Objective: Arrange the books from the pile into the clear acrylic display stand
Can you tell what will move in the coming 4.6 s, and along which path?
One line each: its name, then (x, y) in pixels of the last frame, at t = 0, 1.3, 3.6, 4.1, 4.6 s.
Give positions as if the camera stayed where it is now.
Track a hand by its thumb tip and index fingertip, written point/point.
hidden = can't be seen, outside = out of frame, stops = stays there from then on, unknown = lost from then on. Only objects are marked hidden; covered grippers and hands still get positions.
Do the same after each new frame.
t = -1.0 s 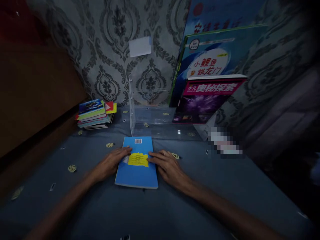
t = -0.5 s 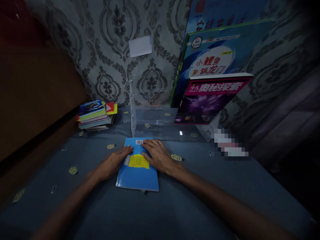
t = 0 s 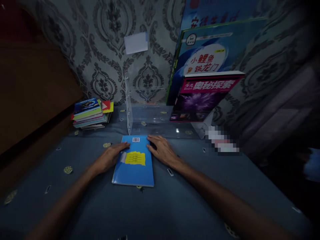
blue book with yellow heart on cover: (134, 160) (135, 159) (141, 161) (154, 144) (182, 109)
left hand: (121, 153)/(130, 145) (138, 181)/(153, 179) (134, 169)/(134, 159) (144, 152)/(141, 139) (166, 123)/(162, 109)

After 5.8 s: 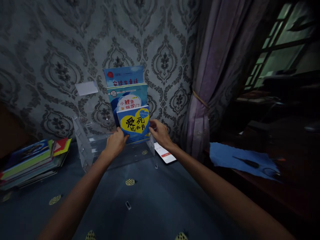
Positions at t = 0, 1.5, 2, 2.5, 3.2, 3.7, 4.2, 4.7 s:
blue book with yellow heart on cover: (135, 124) (136, 127) (136, 127) (136, 127) (135, 127) (136, 127) (136, 127) (129, 129)
left hand: (127, 135)/(121, 133) (125, 129)/(121, 130) (124, 124)/(121, 124) (122, 122)/(121, 124) (121, 123)/(121, 124) (121, 124)/(121, 125) (122, 124)/(118, 117) (109, 127)/(109, 117)
right hand: (150, 128)/(148, 124) (148, 126)/(146, 121) (148, 125)/(146, 115) (147, 126)/(147, 115) (148, 126)/(146, 115) (148, 125)/(146, 115) (148, 124)/(148, 113) (137, 119)/(129, 107)

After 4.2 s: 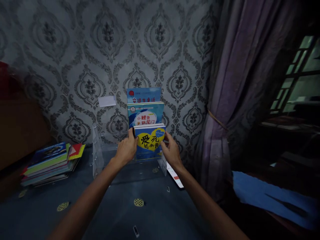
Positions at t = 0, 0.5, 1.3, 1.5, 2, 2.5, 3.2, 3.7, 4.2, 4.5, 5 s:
blue book with yellow heart on cover: (150, 143) (149, 143) (158, 141) (161, 141) (161, 141) (160, 141) (157, 143) (153, 143) (156, 140) stops
dark blue book with Earth on cover: (49, 153) (49, 153) (49, 153) (49, 153) (49, 153) (49, 153) (49, 153) (49, 153) (50, 151) (51, 152) (45, 160)
left hand: (136, 138)/(133, 130) (124, 139)/(125, 130) (129, 155)/(135, 148) (132, 155)/(137, 147) (134, 155)/(139, 148) (132, 154)/(137, 147) (127, 156)/(132, 148) (85, 177)/(92, 170) (50, 162)/(51, 157) (55, 155)/(52, 152) (32, 177)/(43, 165)
right hand: (162, 141)/(162, 130) (152, 134)/(146, 123) (160, 137)/(166, 129) (164, 142)/(165, 139) (162, 149)/(162, 144) (159, 148)/(162, 142) (160, 148)/(164, 139) (137, 136)/(136, 126) (119, 165)/(111, 157) (109, 209)/(101, 206) (110, 216)/(102, 216)

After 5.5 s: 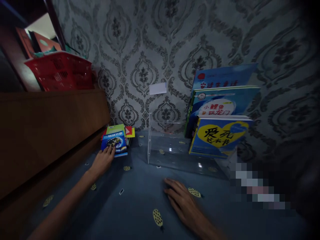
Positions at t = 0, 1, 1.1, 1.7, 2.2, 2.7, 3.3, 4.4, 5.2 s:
dark blue book with Earth on cover: (114, 143) (126, 180) (131, 194) (147, 214) (147, 207) (143, 202) (144, 203) (147, 213) (149, 210)
thin blue booklet with white lettering: hidden (112, 164) (116, 170) (118, 173) (120, 178) (116, 181) (115, 176) (100, 164) (100, 164)
left hand: (107, 156)/(115, 148) (122, 169)/(123, 161) (127, 176)/(128, 166) (134, 182)/(134, 170) (135, 180)/(138, 171) (117, 171)/(120, 166) (115, 194)/(130, 182) (141, 186)/(146, 180) (145, 201)/(149, 193)
right hand: (170, 195)/(163, 192) (168, 198)/(161, 195) (165, 198)/(158, 195) (153, 197)/(149, 184) (154, 197)/(149, 184) (155, 198)/(148, 184) (154, 198)/(148, 185) (149, 199)/(143, 188) (165, 198)/(160, 187)

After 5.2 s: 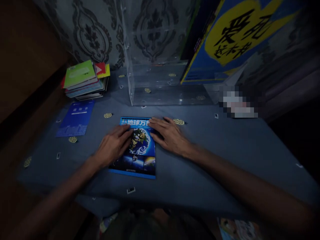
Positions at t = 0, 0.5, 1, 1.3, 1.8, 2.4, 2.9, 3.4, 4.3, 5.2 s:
dark blue book with Earth on cover: (135, 146) (137, 140) (137, 126) (138, 126) (138, 125) (137, 126) (139, 122) (132, 108) (135, 130) (134, 127)
left hand: (131, 140)/(135, 132) (145, 170)/(147, 147) (146, 151)/(149, 133) (146, 149)/(149, 133) (144, 147)/(145, 132) (123, 118)/(120, 113) (121, 117)/(120, 111) (111, 112)/(113, 104) (133, 136)/(138, 127) (137, 147)/(148, 140)
right hand: (151, 133)/(146, 125) (153, 130)/(146, 124) (152, 121)/(146, 114) (153, 122)/(146, 115) (160, 144)/(147, 139) (160, 144)/(148, 139) (157, 133)/(155, 129) (162, 116)/(153, 111) (157, 116)/(145, 113) (157, 112)/(148, 108)

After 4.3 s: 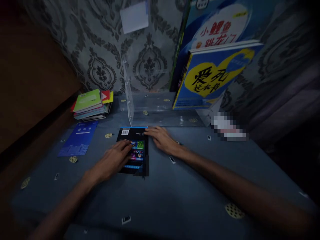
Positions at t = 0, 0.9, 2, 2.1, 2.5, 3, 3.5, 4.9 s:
dark blue book with Earth on cover: (132, 150) (131, 148) (127, 153) (127, 154) (127, 154) (127, 155) (126, 152) (136, 149)
left hand: (130, 157)/(135, 148) (133, 169)/(143, 161) (130, 166)/(128, 158) (135, 166)/(133, 158) (137, 162)/(136, 156) (134, 161)/(136, 155) (135, 160)/(134, 156) (130, 134)/(132, 128)
right hand: (153, 137)/(142, 134) (153, 133)/(145, 130) (156, 139)/(147, 138) (156, 139)/(147, 137) (158, 137)/(149, 135) (160, 137)/(151, 134) (154, 151)/(146, 150) (148, 139)/(146, 128)

